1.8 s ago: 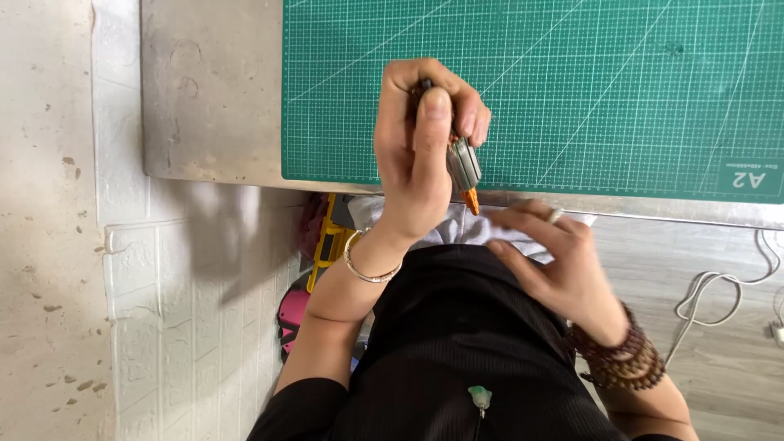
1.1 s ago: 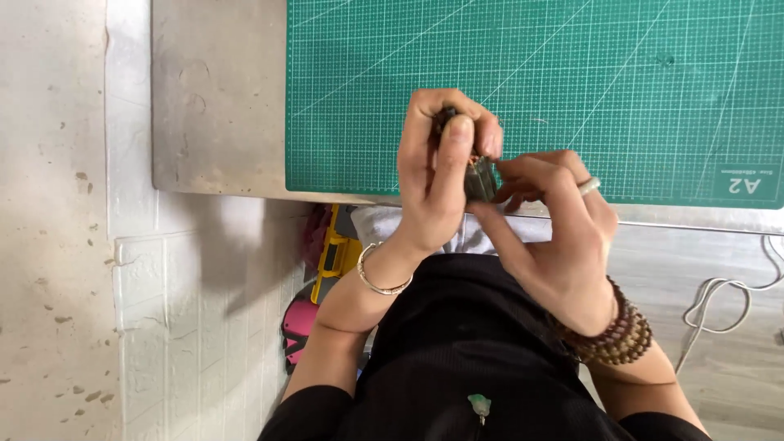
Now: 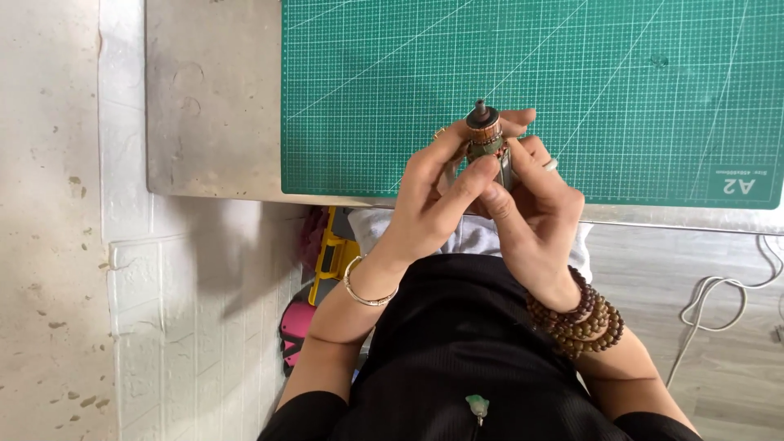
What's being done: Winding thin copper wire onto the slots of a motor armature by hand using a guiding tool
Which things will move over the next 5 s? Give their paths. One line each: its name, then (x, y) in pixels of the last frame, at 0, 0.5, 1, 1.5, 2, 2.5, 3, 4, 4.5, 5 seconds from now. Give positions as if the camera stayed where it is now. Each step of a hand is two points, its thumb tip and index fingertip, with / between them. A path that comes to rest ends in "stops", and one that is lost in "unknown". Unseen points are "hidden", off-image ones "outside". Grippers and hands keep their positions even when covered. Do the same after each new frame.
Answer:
motor armature with orange tip: (490, 157) (471, 154) (475, 162) (482, 172) (485, 176) (476, 186) (467, 187) (465, 191) (454, 178) (467, 161)
thin copper wire: hidden (496, 138) (513, 136) (533, 134) (534, 121) (515, 133) (523, 149) (524, 135) (521, 149) (503, 168)
left hand: (494, 161)/(520, 128) (475, 152)/(504, 125) (486, 171)/(503, 160) (496, 187)/(507, 171) (497, 191)/(509, 174) (493, 197)/(503, 194) (486, 195)/(499, 186) (487, 198)/(492, 193) (478, 187)/(488, 171) (481, 169)/(496, 118)
right hand: (482, 181)/(491, 130) (495, 173)/(508, 135) (552, 121)/(559, 132) (551, 123)/(548, 111) (545, 104)/(545, 94) (518, 98)/(529, 104) (533, 128)/(540, 124) (538, 94)/(545, 93) (536, 133)/(539, 136) (518, 179)/(524, 173)

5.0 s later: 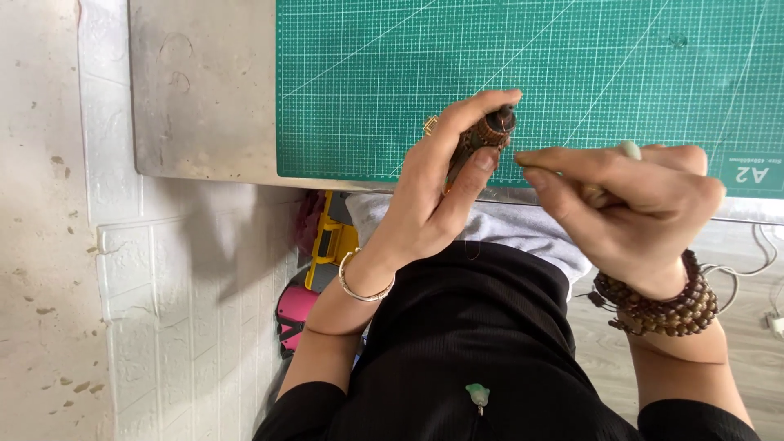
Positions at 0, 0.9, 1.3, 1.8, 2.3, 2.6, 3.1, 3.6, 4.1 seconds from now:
motor armature with orange tip: (478, 145) (486, 155) (487, 156) (489, 159) (488, 152) (487, 149) (478, 140) (454, 125) (445, 121)
thin copper wire: (514, 153) (503, 142) (499, 143) (502, 146) (500, 147) (498, 157) (489, 165) (475, 160) (476, 166)
left hand: (493, 154)/(510, 99) (484, 157)/(505, 96) (486, 154)/(511, 93) (487, 150)/(518, 95) (498, 129)/(530, 103) (488, 125)/(525, 93) (467, 112)/(508, 73) (429, 82)/(474, 78) (478, 128)/(464, 88)
right hand: (531, 164)/(537, 159) (529, 162)/(512, 153) (551, 174)/(506, 153) (543, 172)/(510, 156) (539, 178)/(503, 156) (543, 183)/(505, 164) (529, 193)/(497, 175) (494, 178)/(482, 163) (505, 188)/(484, 171)

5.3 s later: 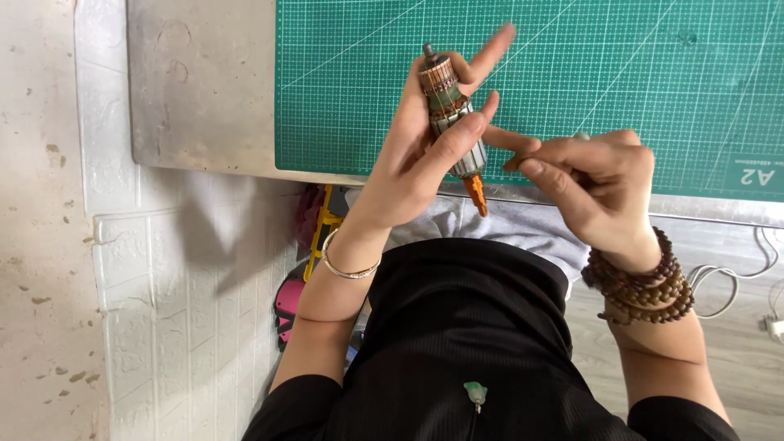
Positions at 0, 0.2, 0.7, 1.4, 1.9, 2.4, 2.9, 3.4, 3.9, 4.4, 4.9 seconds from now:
motor armature with orange tip: (453, 123) (472, 122) (498, 120) (520, 128) (517, 126) (509, 133) (511, 145) (511, 153) (509, 165) (498, 170) (496, 191)
thin copper wire: (500, 169) (486, 174) (478, 175) (505, 155) (499, 158) (520, 149) (543, 127) (558, 126) (572, 134) (558, 158) (548, 179)
left hand: (480, 115)/(474, 97) (501, 126)/(511, 76) (472, 118)/(516, 56) (521, 186)/(542, 78) (508, 188)/(530, 78) (494, 190)/(526, 81) (489, 198)/(524, 97) (505, 180)/(528, 110) (511, 193)/(537, 122) (523, 179)/(542, 152) (521, 202)/(538, 176)
right hand: (524, 166)/(515, 165) (503, 177)/(494, 175) (491, 177)/(486, 173) (511, 158)/(530, 143) (502, 168)/(522, 150) (524, 153)/(548, 145) (549, 120)/(578, 122) (562, 123)/(588, 124) (576, 126)/(605, 122) (561, 155)/(587, 148) (555, 161)/(576, 158)

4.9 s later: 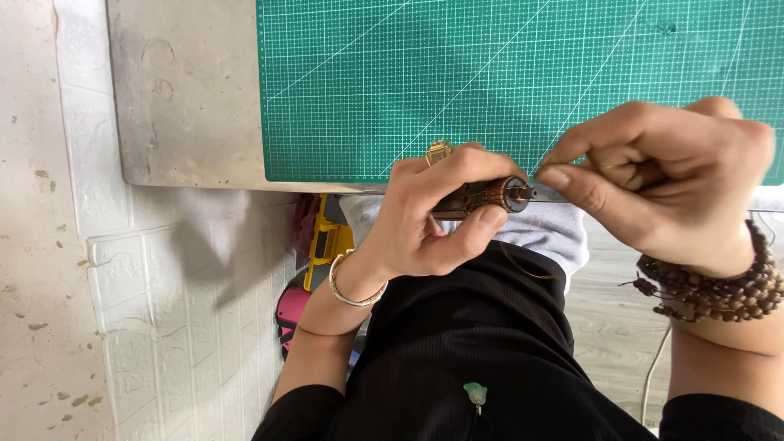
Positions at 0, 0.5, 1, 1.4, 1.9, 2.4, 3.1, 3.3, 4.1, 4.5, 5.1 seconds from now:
motor armature with orange tip: (478, 197) (480, 152) (492, 162) (489, 156) (486, 146) (478, 135) (457, 123) (457, 120) (446, 127) (467, 130) (513, 120)
thin copper wire: (529, 181) (516, 158) (515, 163) (505, 145) (498, 141) (487, 145) (519, 160) (503, 181) (496, 159) (475, 199) (497, 155)
left hand: (502, 207)/(519, 180) (493, 164)/(512, 127) (497, 173)/(521, 129) (488, 157)/(513, 112) (480, 136)/(503, 99) (484, 118)/(504, 106) (443, 96)/(462, 90) (440, 98)/(453, 89) (434, 98)/(456, 88) (464, 99)/(492, 86) (501, 123)/(530, 51)
right hand: (534, 163)/(555, 159) (527, 164)/(541, 153) (536, 168)/(530, 164) (527, 162)/(510, 154) (530, 161)/(501, 148) (519, 173)/(491, 152) (521, 180)/(483, 164) (502, 192)/(484, 170) (527, 147)/(508, 158) (497, 208)/(485, 202) (509, 156)/(505, 153)

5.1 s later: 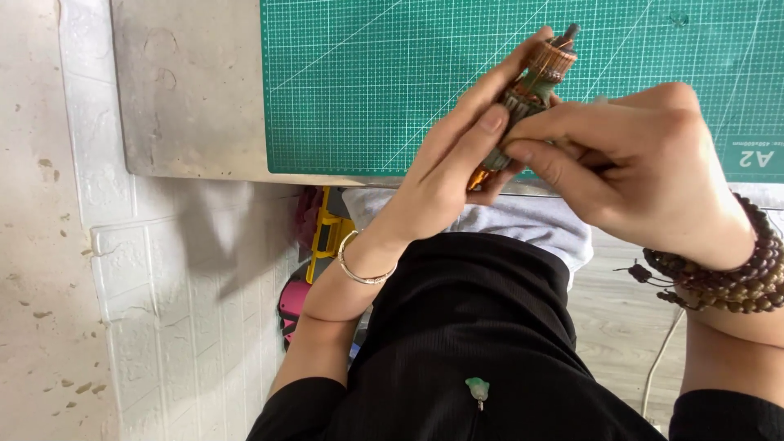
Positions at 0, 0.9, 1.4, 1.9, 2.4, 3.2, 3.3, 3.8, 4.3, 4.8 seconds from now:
motor armature with orange tip: (521, 110) (515, 111) (513, 127) (510, 139) (512, 153) (502, 179) (500, 183) (499, 152) (511, 147) (514, 144)
thin copper wire: (503, 147) (515, 124) (531, 118) (556, 112) (571, 117) (552, 158) (550, 163) (548, 145) (531, 152) (532, 151)
left hand: (508, 113)/(539, 38) (509, 177)/(527, 44) (514, 170)/(532, 66) (511, 171)/(534, 83) (506, 181)/(543, 107) (525, 187)/(542, 165) (526, 193)/(543, 164) (521, 159)/(543, 125) (521, 158)/(550, 121) (523, 152)/(557, 118)
right hand: (516, 148)/(512, 144) (522, 127)/(537, 106) (537, 117)/(563, 108) (555, 117)/(587, 105) (579, 119)/(607, 99) (568, 143)/(582, 135) (560, 149)/(580, 138) (566, 150)/(577, 145) (554, 161)/(541, 154) (548, 160)/(534, 157)

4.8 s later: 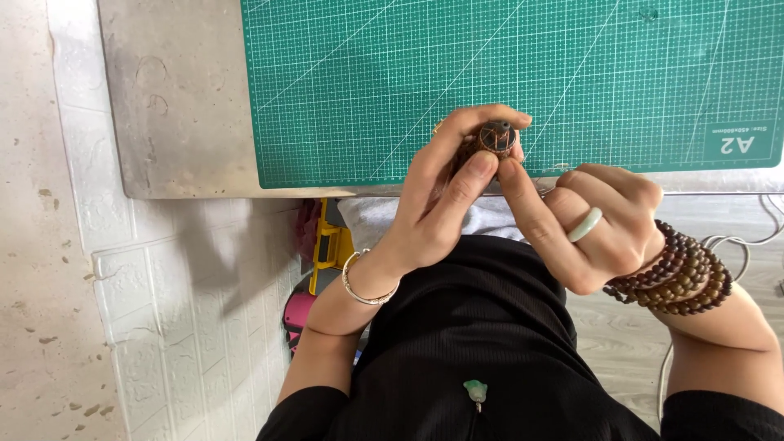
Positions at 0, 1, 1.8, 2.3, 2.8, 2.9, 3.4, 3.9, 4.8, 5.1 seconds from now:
motor armature with orange tip: (483, 149) (482, 163) (479, 163) (474, 164) (461, 153) (460, 150) (448, 148) (441, 150) stops
thin copper wire: (503, 154) (489, 169) (488, 147) (486, 145) (478, 170) (477, 170) (476, 177) (473, 181) stops
left hand: (489, 157)/(522, 122) (490, 138)/(502, 164) (491, 154)/(508, 157) (485, 155)/(507, 153) (463, 133)/(483, 139) (459, 128)/(481, 131) (424, 123)/(455, 111) (439, 131)/(446, 120) (420, 123)/(447, 111) (426, 122)/(447, 112)
right hand: (520, 163)/(505, 160) (506, 177)/(493, 172) (503, 176)/(493, 165) (507, 181)/(486, 172) (486, 189)/(486, 176) (485, 191)/(486, 178) (486, 198)/(484, 183) (484, 200)/(479, 189) (480, 205)/(483, 190) (481, 207)/(483, 192)

